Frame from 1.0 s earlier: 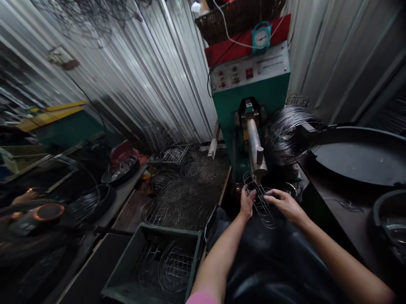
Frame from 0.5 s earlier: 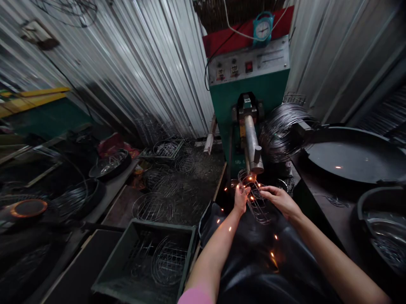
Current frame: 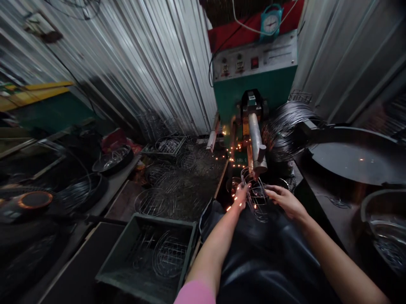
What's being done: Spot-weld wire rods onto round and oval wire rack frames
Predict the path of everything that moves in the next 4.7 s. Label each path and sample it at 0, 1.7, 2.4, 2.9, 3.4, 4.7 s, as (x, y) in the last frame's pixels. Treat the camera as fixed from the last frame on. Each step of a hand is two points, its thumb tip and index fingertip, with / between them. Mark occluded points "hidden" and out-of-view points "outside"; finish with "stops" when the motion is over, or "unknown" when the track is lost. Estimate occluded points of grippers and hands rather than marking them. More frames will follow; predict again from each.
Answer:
right hand: (263, 191)/(261, 190) (263, 193)/(263, 195) (269, 208)/(267, 210) (265, 192)/(263, 194) (264, 190)/(262, 192) (260, 187)/(260, 190)

